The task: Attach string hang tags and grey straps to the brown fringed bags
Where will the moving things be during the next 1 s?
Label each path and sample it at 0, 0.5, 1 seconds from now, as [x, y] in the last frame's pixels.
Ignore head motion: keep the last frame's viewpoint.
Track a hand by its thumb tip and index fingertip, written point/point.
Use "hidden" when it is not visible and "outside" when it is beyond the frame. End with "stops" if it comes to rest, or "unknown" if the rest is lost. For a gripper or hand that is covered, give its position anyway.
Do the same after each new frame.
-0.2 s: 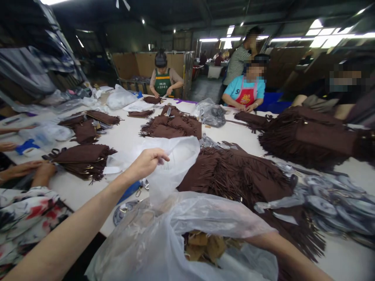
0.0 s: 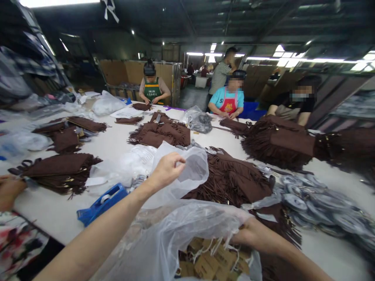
small translucent plastic bag: [182, 173] [187, 170] [186, 165]
large translucent plastic bag: [182, 246] [187, 223] [176, 226]
bunch of kraft string hang tags: [214, 261] [244, 228] [269, 224]
left hand: [177, 166]/[186, 164] [180, 178]/[198, 164] [177, 177]/[199, 160]
right hand: [223, 239]/[207, 217] [281, 263]/[239, 220] [298, 233]/[252, 201]

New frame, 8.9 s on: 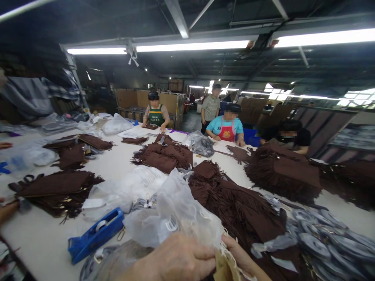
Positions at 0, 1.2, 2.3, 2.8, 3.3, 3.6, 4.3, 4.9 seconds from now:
small translucent plastic bag: [179, 212] [167, 202] [140, 186] [164, 180] [155, 199] [144, 192] [141, 186] [148, 179]
bunch of kraft string hang tags: hidden hidden [172, 222] [177, 204] [181, 212] [162, 190] [162, 194] [156, 206]
left hand: [208, 267]/[228, 279] [159, 202]/[163, 201] [173, 198]/[178, 198] [151, 203]/[160, 203] [161, 188]/[165, 178] [136, 169]/[138, 161] [135, 164]/[133, 157] [146, 163]/[140, 158]

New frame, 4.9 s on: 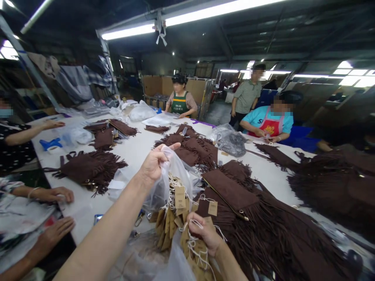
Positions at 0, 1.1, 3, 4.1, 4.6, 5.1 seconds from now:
small translucent plastic bag: [169, 181] [161, 210] [164, 196] [162, 216] [166, 193] [176, 185]
large translucent plastic bag: [164, 261] [164, 261] [170, 270] outside outside outside
bunch of kraft string hang tags: [176, 215] [172, 217] [178, 208] hidden [172, 199] [185, 189]
left hand: [168, 161]/[161, 154] [162, 196]/[165, 188] [148, 174]/[147, 166] [161, 211]/[162, 203] [139, 172]/[139, 162] [154, 164]/[155, 155]
right hand: [190, 226]/[191, 225] [169, 193]/[168, 187] [186, 221]/[181, 210] [153, 207]/[155, 211] [197, 211]/[199, 199] [197, 263]/[191, 249]

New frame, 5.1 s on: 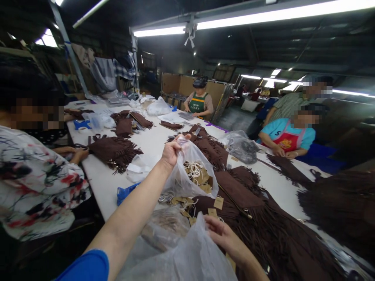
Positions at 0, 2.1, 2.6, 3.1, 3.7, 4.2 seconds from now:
small translucent plastic bag: [190, 173] [180, 199] [180, 199] [180, 199] [185, 199] [183, 198]
large translucent plastic bag: [185, 254] hidden [103, 265] stops
bunch of kraft string hang tags: [197, 178] [200, 218] [200, 218] [200, 218] [202, 215] [197, 212]
single kraft hang tag: hidden [231, 262] [231, 262] [231, 262] [249, 266] hidden

